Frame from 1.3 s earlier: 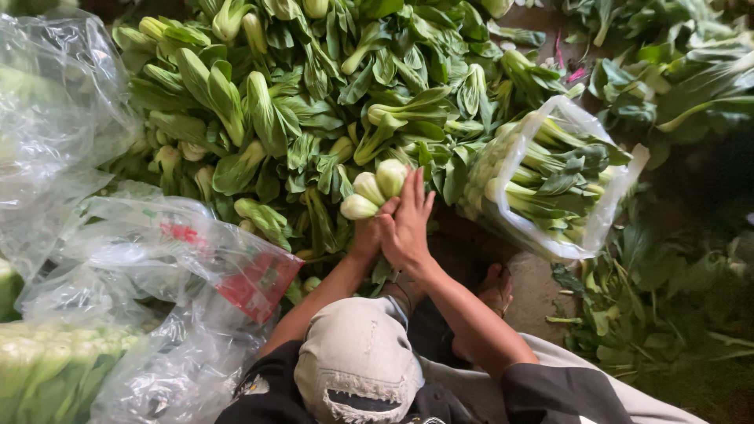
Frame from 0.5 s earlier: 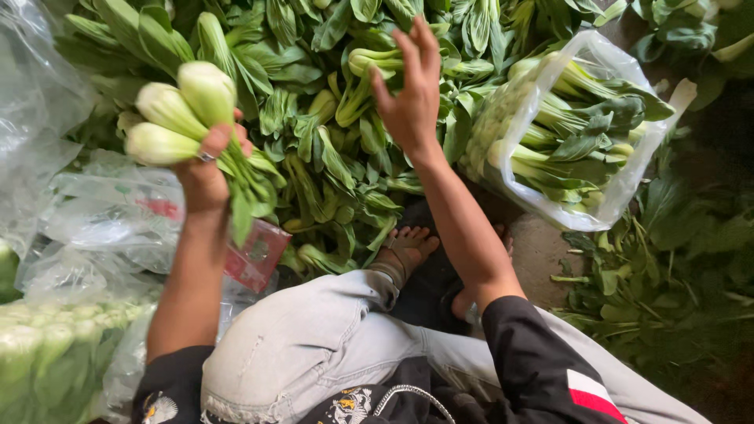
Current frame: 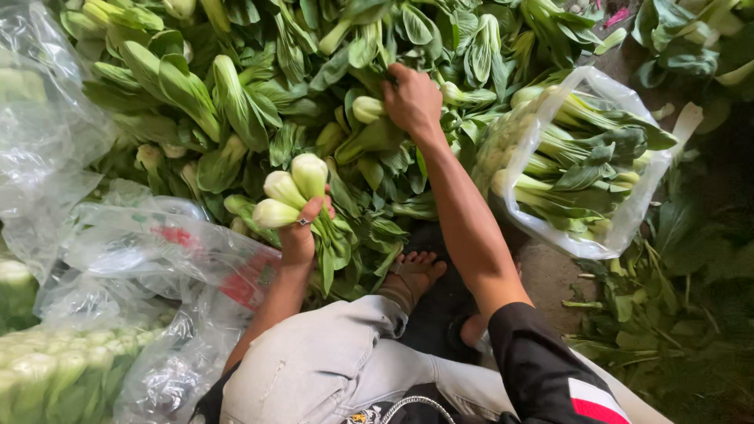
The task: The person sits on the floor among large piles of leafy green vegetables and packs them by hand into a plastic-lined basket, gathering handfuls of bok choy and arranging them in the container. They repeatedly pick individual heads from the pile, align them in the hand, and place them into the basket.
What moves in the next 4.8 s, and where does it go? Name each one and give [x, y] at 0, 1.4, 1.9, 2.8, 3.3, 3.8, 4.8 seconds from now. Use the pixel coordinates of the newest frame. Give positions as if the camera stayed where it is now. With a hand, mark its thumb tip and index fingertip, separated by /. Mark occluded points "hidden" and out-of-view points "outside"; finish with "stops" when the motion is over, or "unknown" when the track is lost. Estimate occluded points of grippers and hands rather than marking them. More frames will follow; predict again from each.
bunch of bok choy: [297, 198] [324, 210] [374, 204] [369, 205] [328, 186] [236, 213] [365, 217]
plump bok choy head: [375, 111] [449, 166] [423, 183] [431, 198] [363, 176] [261, 190] hidden
slim bok choy head: hidden [409, 234] [409, 234] [409, 234] [409, 234] [407, 231] [416, 178]
left hand: [318, 199]/[321, 185] [365, 231]/[358, 175] [390, 231]/[380, 193] [394, 229]/[395, 203] [348, 207]/[351, 182] [264, 218]/[262, 196] [389, 233]/[369, 188]
right hand: [383, 84]/[391, 75] [423, 177]/[464, 147] [420, 219]/[430, 159] [424, 247]/[455, 175] [413, 213]/[415, 162] [412, 258]/[414, 250] [422, 217]/[425, 178]

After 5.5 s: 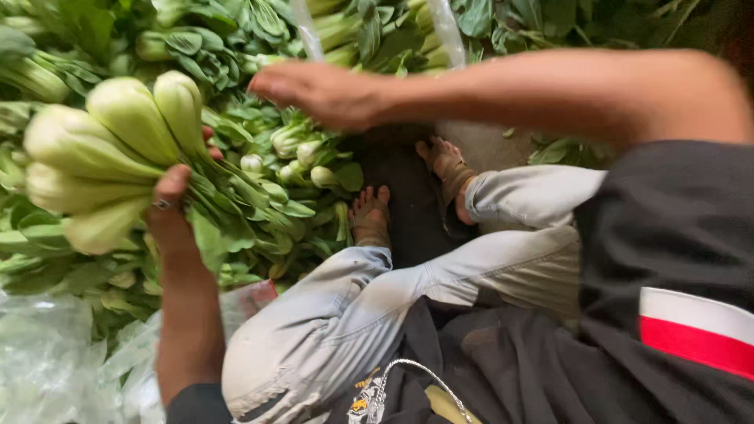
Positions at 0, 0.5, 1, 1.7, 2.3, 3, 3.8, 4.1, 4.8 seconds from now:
bunch of bok choy: [130, 159] [392, 24] [406, 30] [394, 1] outside outside [385, 3] [390, 9] hidden
open plastic bag of bok choy: [377, 33] [377, 33] [370, 23] [382, 16] [369, 19] [380, 24] [381, 23] [380, 35] [383, 23]
left hand: [189, 167]/[196, 125] [344, 30]/outside [386, 34]/[425, 2] outside [399, 104]/[438, 9] [451, 85]/[434, 10] [450, 62]/[440, 38] [423, 83]/[427, 47] outside
right hand: [269, 86]/[256, 91] [466, 28]/[472, 29] [439, 47]/[441, 37] [445, 9]/outside [441, 13]/[437, 0] [458, 70]/[466, 76] [467, 67]/[468, 43] [465, 61]/[465, 38] outside

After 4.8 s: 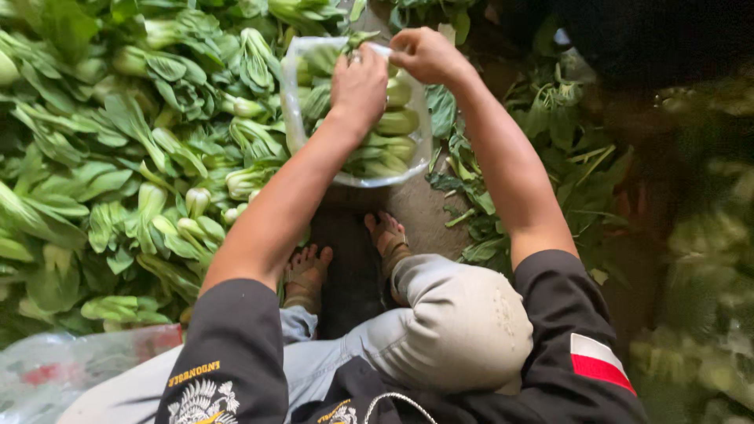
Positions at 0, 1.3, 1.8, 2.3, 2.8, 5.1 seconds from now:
open plastic bag of bok choy: [357, 112] [364, 123] [360, 125] [360, 119] [358, 116] [356, 130]
right hand: [395, 51]/[397, 43] [440, 138]/[447, 131] [420, 159]/[436, 121] [416, 163]/[433, 123] [441, 99]/[442, 78] [370, 152]/[357, 72]

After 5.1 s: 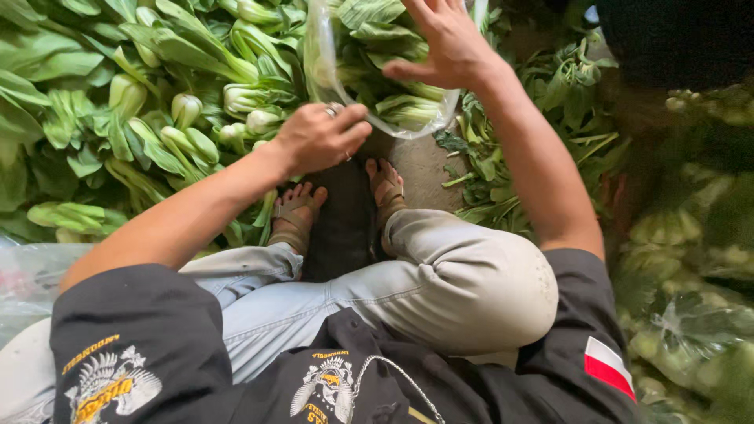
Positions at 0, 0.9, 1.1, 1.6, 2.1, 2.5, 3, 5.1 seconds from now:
open plastic bag of bok choy: [383, 61] [385, 46] [391, 36] [387, 47] [384, 43] [384, 42] [389, 33] [390, 54]
left hand: [358, 129]/[356, 118] [396, 106]/[397, 100] [416, 107]/[423, 100] [423, 119]/[426, 103] [420, 10]/outside [420, 6]/outside [442, 1]/outside unknown
right hand: [390, 90]/outside [462, 91]/[463, 117] [445, 109]/[442, 130] [445, 112]/[439, 130] outside/[481, 1] outside outside [445, 91]/[452, 88]

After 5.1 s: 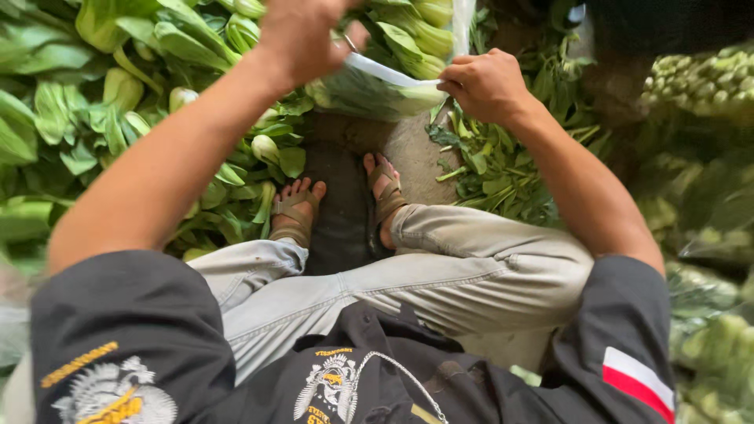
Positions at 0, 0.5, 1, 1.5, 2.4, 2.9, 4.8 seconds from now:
open plastic bag of bok choy: [389, 49] [374, 31] [383, 13] [380, 29] [382, 42] stops
right hand: [440, 86]/[447, 83] [434, 79]/[434, 78] [429, 72]/[430, 76] [426, 96]/[427, 97] [441, 98]/[439, 92] [500, 24]/[442, 45] [252, 157]/[258, 148]

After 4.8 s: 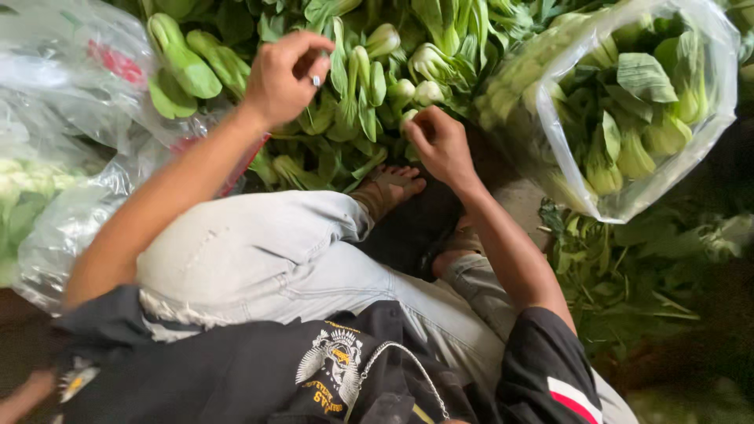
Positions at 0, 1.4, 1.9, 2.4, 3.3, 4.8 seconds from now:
small bok choy head: [411, 122] [422, 128] [452, 125] [399, 72] [437, 86] [459, 105]
left hand: [323, 60]/[326, 48] [328, 35]/[316, 24] unknown
right hand: [397, 126]/[406, 120] [426, 139]/[437, 119] [426, 126]/[448, 106] [377, 79]/[408, 57] [424, 102]/[462, 76] [442, 100]/[467, 89]

